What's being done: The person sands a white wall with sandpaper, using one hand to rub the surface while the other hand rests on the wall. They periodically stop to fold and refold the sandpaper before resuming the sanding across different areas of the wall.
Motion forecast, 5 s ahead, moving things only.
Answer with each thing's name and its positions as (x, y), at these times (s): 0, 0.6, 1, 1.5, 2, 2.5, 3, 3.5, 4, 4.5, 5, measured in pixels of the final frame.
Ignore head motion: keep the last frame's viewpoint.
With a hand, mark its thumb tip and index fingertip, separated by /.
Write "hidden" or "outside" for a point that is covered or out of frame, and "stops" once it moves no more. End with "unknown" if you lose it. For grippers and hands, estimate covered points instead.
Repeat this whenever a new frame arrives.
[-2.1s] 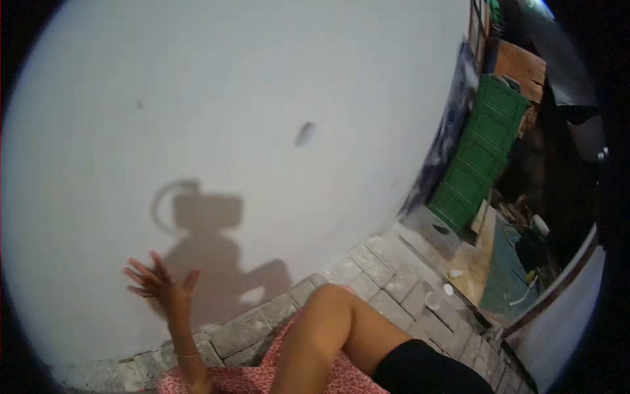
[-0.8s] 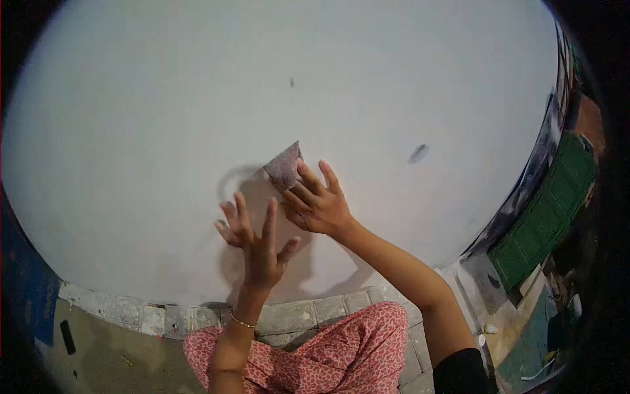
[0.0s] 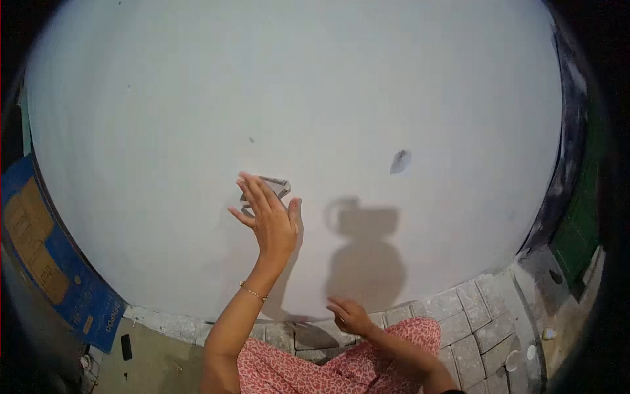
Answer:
folded gray sandpaper: (268, 191) (336, 147) (358, 167) (257, 117) (360, 232) (271, 109) (300, 98) (364, 219) (261, 115) (271, 145) (358, 236)
left hand: (294, 198)/(255, 176) (353, 168)/(345, 127) (374, 187)/(370, 151) (288, 129)/(253, 102) (362, 241)/(370, 216) (297, 132)/(273, 103) (312, 126)/(296, 90) (361, 234)/(372, 213) (282, 145)/(264, 117) (278, 172)/(268, 146) (346, 246)/(355, 226)
right hand: (335, 313)/(327, 303) (334, 323)/(331, 318) (334, 320)/(334, 317) (337, 318)/(336, 313) stops

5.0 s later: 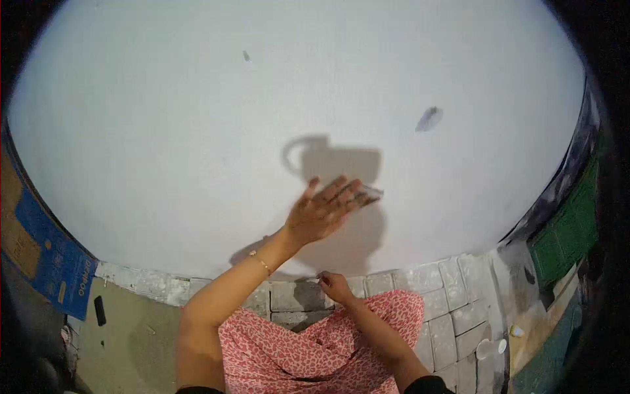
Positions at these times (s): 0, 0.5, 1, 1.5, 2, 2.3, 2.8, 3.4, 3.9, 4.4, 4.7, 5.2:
folded gray sandpaper: (362, 196) (282, 22) (319, 74) (363, 175) (304, 272) (311, 271) (314, 272) (316, 276) (315, 273) (313, 277) (315, 276) (313, 282)
left hand: (345, 205)/(362, 184) (297, 58)/(281, 12) (308, 104)/(302, 60) (342, 188)/(355, 159) (307, 270)/(305, 267) (311, 268)/(305, 262) (310, 267)/(306, 264) (308, 271)/(307, 270) (306, 267)/(306, 269) (311, 273)/(309, 270) (310, 274)/(305, 267) (309, 273)/(312, 278)
right hand: (321, 282)/(320, 277) (319, 282)/(318, 276) (320, 282)/(319, 277) (321, 283)/(320, 277) (327, 268)/(320, 271) (329, 267)/(322, 270) (325, 272)/(325, 267) (327, 272)/(326, 268) (329, 272)/(328, 265) (325, 272)/(323, 267) (324, 273)/(323, 270) (319, 278)/(319, 275)

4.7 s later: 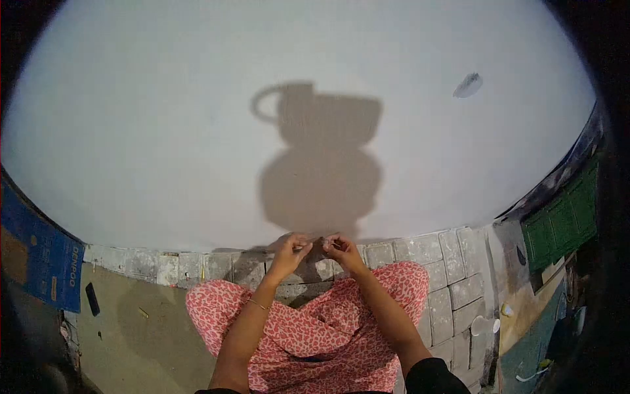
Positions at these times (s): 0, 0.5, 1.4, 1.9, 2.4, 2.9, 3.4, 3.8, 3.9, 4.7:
folded gray sandpaper: (316, 248) (314, 255) (312, 252) (315, 246) (316, 244) (315, 244) (318, 245) (318, 246) (319, 244) (347, 220)
left hand: (311, 246)/(305, 238) (310, 246)/(312, 250) (310, 245)/(313, 239) (321, 248)/(317, 239) (314, 247)/(308, 245) (314, 250)/(307, 245) (318, 252)/(311, 239) (319, 250)/(310, 248) (317, 249)/(310, 249) (301, 233)/(310, 248)
right hand: (326, 245)/(325, 241) (321, 251)/(320, 247) (321, 250)/(317, 249) (322, 251)/(317, 253) (322, 248)/(320, 243) (322, 246)/(321, 245) (325, 245)/(323, 240) (323, 248)/(324, 241) (323, 249)/(326, 241) (348, 234)/(342, 228)

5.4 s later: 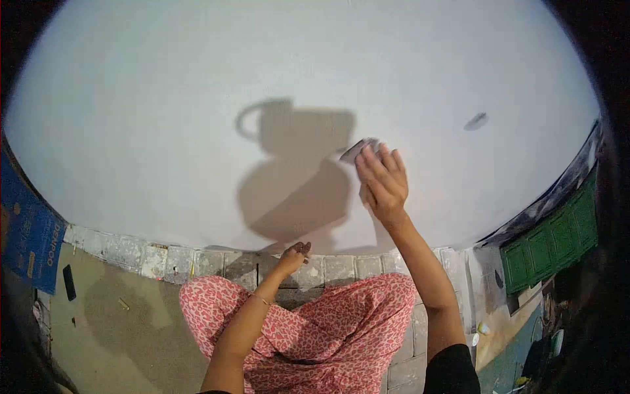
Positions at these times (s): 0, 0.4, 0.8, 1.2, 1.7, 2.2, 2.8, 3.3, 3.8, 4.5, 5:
folded gray sandpaper: (359, 152) (331, 229) (322, 248) (322, 250) (321, 255) (318, 257) (316, 257) (314, 255) stops
left hand: (308, 241)/(308, 252) (313, 242)/(316, 236) (315, 248)/(313, 245) (313, 253)/(311, 250) (308, 248)/(307, 246) (316, 253)/(310, 245) (311, 249)/(307, 247) (307, 247)/(302, 240) (314, 250)/(303, 240) (300, 252)/(300, 238) (301, 256)/(303, 237)
right hand: (369, 170)/(358, 158) (340, 235)/(338, 223) (329, 255)/(331, 244) (321, 260)/(327, 245) (340, 254)/(330, 256) (336, 254)/(326, 257) (328, 258)/(328, 253) (328, 258)/(326, 253) (330, 257)/(329, 249) stops

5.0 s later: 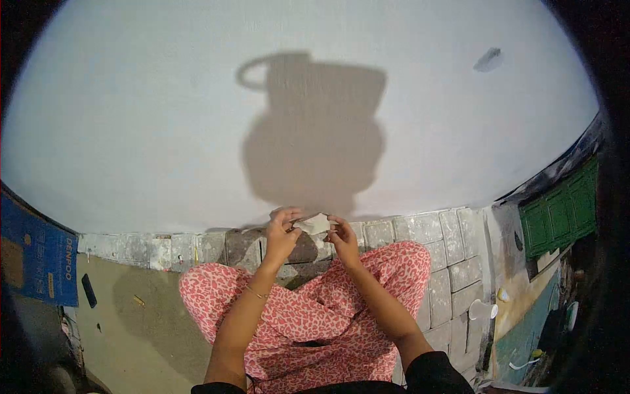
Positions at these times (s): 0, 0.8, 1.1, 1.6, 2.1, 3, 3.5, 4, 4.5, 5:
folded gray sandpaper: (313, 225) (316, 225) (316, 232) (314, 234) (313, 234) (313, 233) (310, 233) (326, 230) (453, 163) outside
left hand: (299, 232)/(298, 211) (303, 222)/(302, 220) (309, 226)/(306, 226) (302, 217)/(296, 228) (302, 216)/(296, 227) (301, 215)/(294, 227) (298, 218)/(299, 230) (316, 229)/(310, 234) (312, 223)/(312, 220) (311, 222)/(307, 217)
right hand: (329, 231)/(330, 217) (327, 229)/(333, 219) (331, 227)/(331, 222) (331, 226)/(329, 232) (329, 228)/(327, 230) (331, 231)/(327, 230) (324, 243)/(319, 228) (328, 231)/(329, 227) (418, 183)/(438, 159) (307, 113)/(276, 92)

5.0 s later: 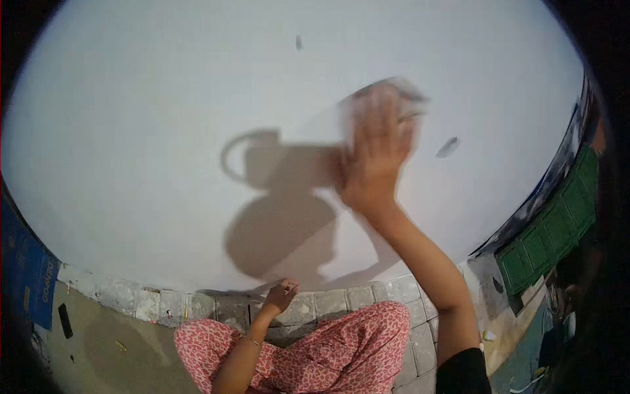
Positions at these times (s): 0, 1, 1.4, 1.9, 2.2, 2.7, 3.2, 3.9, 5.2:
folded gray sandpaper: (388, 101) (337, 116) (436, 134) (460, 139) (453, 146) (447, 152) (447, 153) (453, 151) (457, 148)
left hand: (300, 287)/(295, 283) (296, 290)/(292, 286) (298, 292)/(293, 286) (304, 302)/(297, 295) (305, 305)/(298, 296) (306, 311)/(297, 301) (306, 315)/(298, 306) stops
right hand: (314, 199)/(295, 183) (344, 161)/(329, 138) (404, 168)/(414, 139) (419, 177)/(437, 149) (421, 175)/(444, 149) (417, 176)/(446, 150) (414, 177)/(443, 154) (423, 168)/(451, 146) (419, 167)/(452, 149)

